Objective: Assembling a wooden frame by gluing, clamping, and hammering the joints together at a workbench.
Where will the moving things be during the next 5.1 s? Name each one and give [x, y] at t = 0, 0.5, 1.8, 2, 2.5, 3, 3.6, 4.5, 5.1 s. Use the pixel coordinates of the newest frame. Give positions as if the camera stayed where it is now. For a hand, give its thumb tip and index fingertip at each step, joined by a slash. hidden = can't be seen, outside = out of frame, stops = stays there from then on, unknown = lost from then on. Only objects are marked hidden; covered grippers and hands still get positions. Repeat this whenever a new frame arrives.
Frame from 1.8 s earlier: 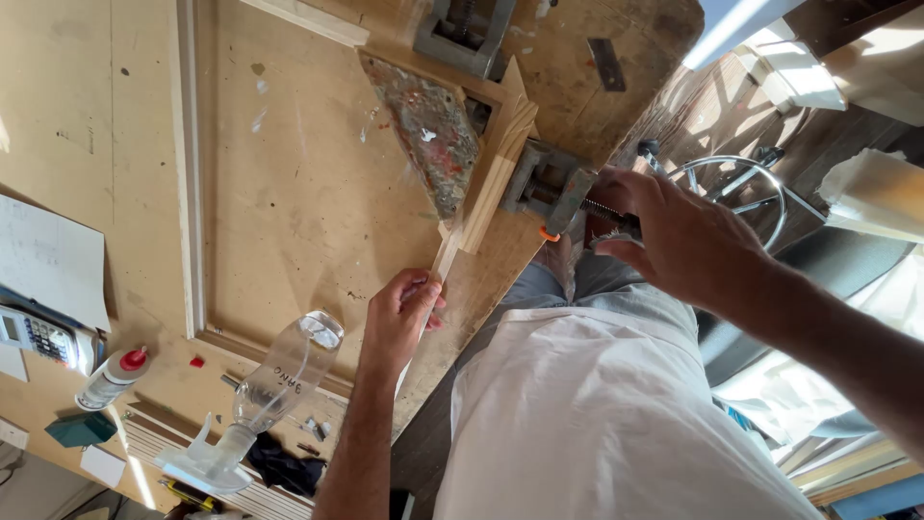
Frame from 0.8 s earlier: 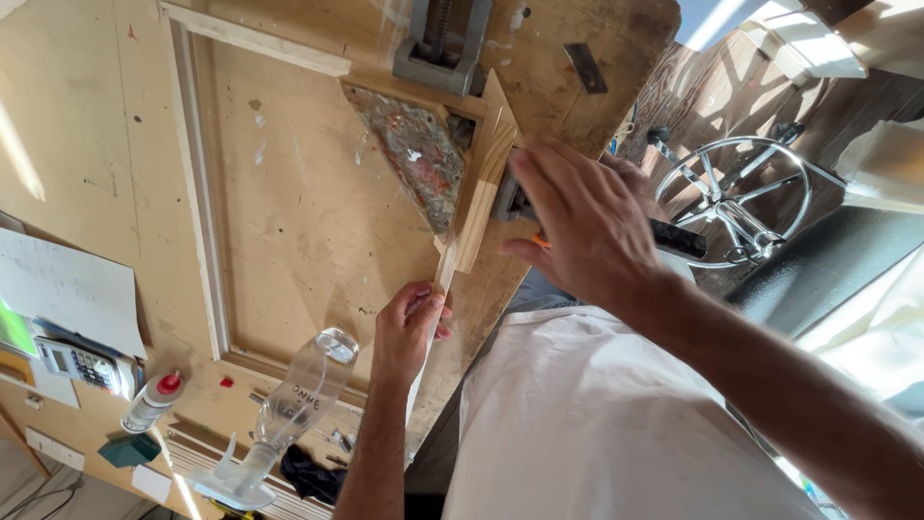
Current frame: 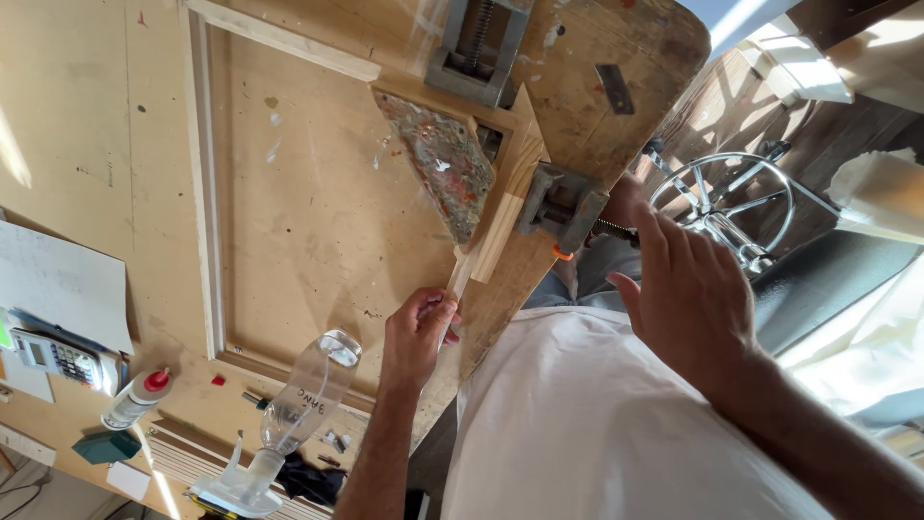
dark strip of metal V-nails: hidden hidden [334, 455] [334, 455] [323, 447] [403, 475] [410, 476] [400, 473] [412, 453]
left hand: [450, 303]/[454, 300] [455, 306]/[453, 300] [438, 309]/[430, 306] [410, 393]/[403, 389] [342, 448]/[333, 442] [397, 493]/[376, 488] [403, 494]/[392, 493] [394, 484]/[384, 486] [407, 464]/[396, 468]
right hand: [618, 284]/[640, 208] [609, 259]/[634, 256] [725, 116]/[779, 170] [657, 203]/[651, 209] [488, 383]/[495, 385] [425, 448]/[425, 426] [440, 447]/[437, 427] [426, 448]/[425, 428] [436, 433]/[438, 412]

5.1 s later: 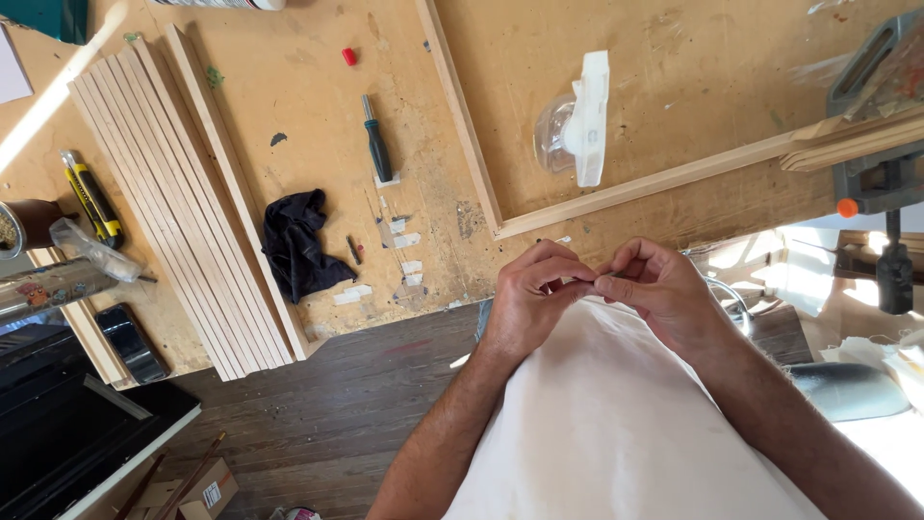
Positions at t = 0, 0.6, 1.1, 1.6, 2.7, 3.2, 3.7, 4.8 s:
dark strip of metal V-nails: [599, 277] [613, 276] [614, 290] [612, 295] [609, 305] [620, 314] [617, 311] [734, 278]
left hand: [597, 282]/[595, 275] [589, 266]/[579, 261] [619, 298]/[620, 282] [612, 304]/[612, 287] [608, 299]/[599, 291] [623, 319]/[626, 304] [621, 317]/[622, 303] [749, 281]/[758, 271]
right hand: [599, 284]/[615, 267] [624, 280]/[638, 265] [616, 292]/[634, 276] [609, 302]/[628, 284] [620, 309]/[630, 290] [621, 314]/[637, 295] [618, 311]/[631, 295] [726, 268]/[746, 244]

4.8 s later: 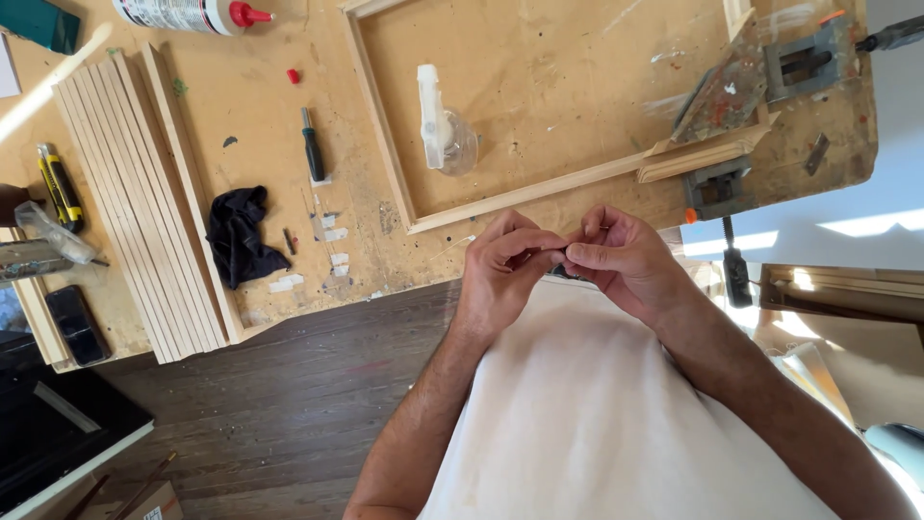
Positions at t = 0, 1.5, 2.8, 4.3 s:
left hand: [564, 250]/[565, 240] [557, 252]/[546, 247] [554, 251]/[544, 233] [556, 262]/[559, 243]

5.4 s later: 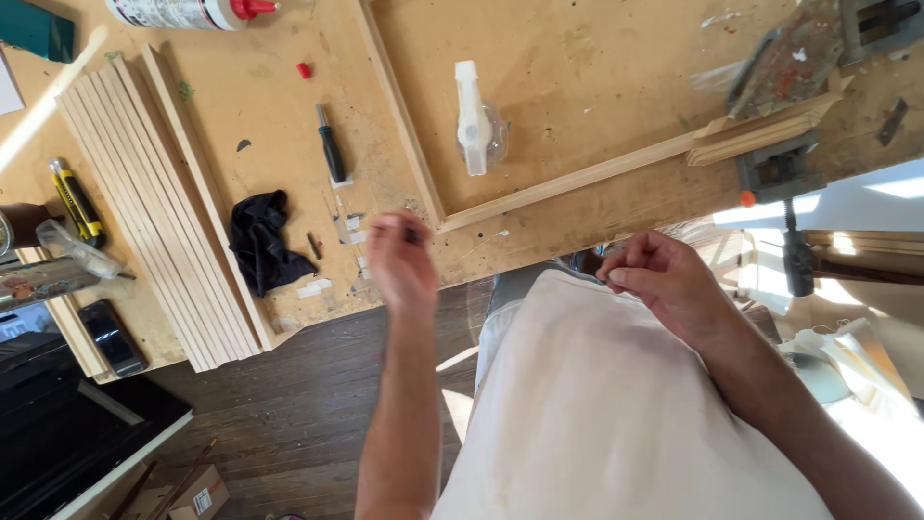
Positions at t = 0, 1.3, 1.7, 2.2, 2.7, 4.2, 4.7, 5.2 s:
dark strip of metal V-nails: [606, 270] [536, 228] [530, 78] stops
left hand: [400, 217]/[395, 225] [314, 250]/[307, 250] [464, 289]/[462, 287] [601, 282]/[599, 279] [826, 261]/[829, 260] [835, 98]/[836, 116] stops
right hand: [614, 278]/[631, 261] [530, 242]/[528, 237] [610, 8]/[623, 23] unknown

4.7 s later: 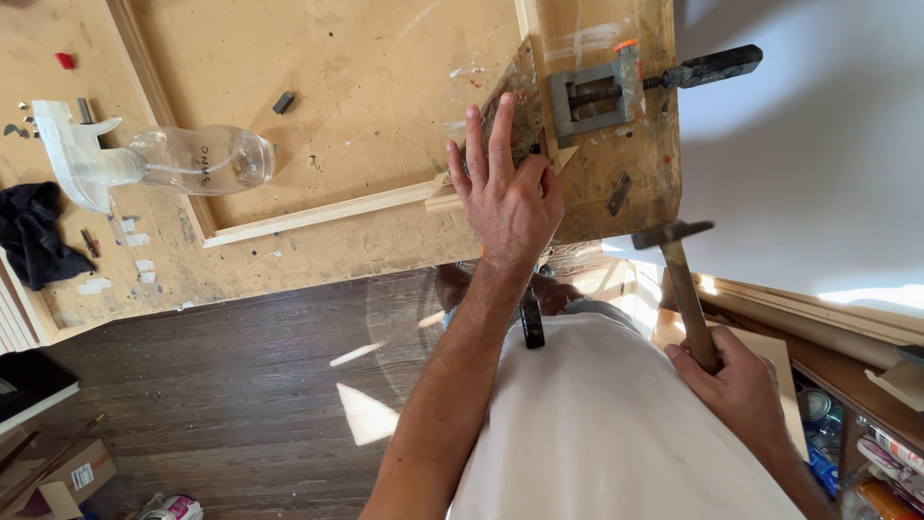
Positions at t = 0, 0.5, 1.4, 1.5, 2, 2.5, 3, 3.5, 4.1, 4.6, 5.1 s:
hammer with wooden handle: [683, 286] [640, 230] [599, 211] [610, 195] [671, 233] [627, 234] [612, 222] [595, 229] [606, 222] [621, 211] [639, 230]
left hand: [540, 165]/[544, 180] [538, 163]/[543, 179] [545, 164]/[546, 173] [542, 164]/[542, 178] [534, 162]/[478, 81] [525, 153]/[519, 50] stops
right hand: [673, 350]/[690, 361] [648, 309]/[666, 258] [619, 282]/[624, 227] [629, 279]/[645, 222] [662, 345]/[670, 333] [632, 340]/[650, 292] [616, 334]/[631, 290] [610, 325]/[620, 278] [611, 326]/[627, 281] [610, 331]/[635, 293] [623, 334]/[647, 299]

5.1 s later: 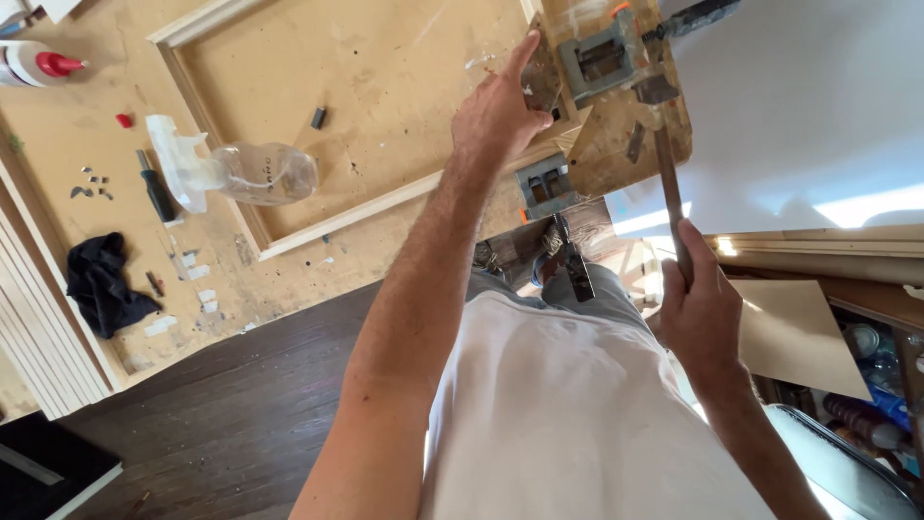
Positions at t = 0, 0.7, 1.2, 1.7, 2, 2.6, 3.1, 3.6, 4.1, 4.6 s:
paint-stained triangular block: [540, 82] [540, 82] [540, 82] [540, 82] [540, 82] [540, 82] [540, 82] [508, 108] outside outside
gray clamp jaw with black screw handle: [554, 208] [554, 208] [564, 227] [577, 224] [575, 222] [551, 228] [530, 188] [531, 189] [539, 205] [539, 205]
gray clamp jaw with black screw handle: [630, 48] [630, 48] [643, 53] [640, 49] [654, 50] [633, 60] [578, 70] [598, 62] [618, 55] [618, 55]
left hand: [546, 129]/[528, 38] [551, 131]/[533, 45] [587, 269]/[571, 275] [626, 268]/[623, 244] [609, 287]/[579, 284] [550, 283]/[566, 293] [559, 166]/[497, 190] [552, 178]/[505, 195] [515, 151]/[466, 151] [495, 150]/[469, 144]
right hand: [672, 264]/[688, 226] outside [700, 71]/[721, 56] [693, 34]/[689, 6] outside/[735, 44] [712, 33]/[706, 13] [577, 121]/[553, 47] [552, 130]/[471, 69] [593, 8]/outside [710, 17]/outside

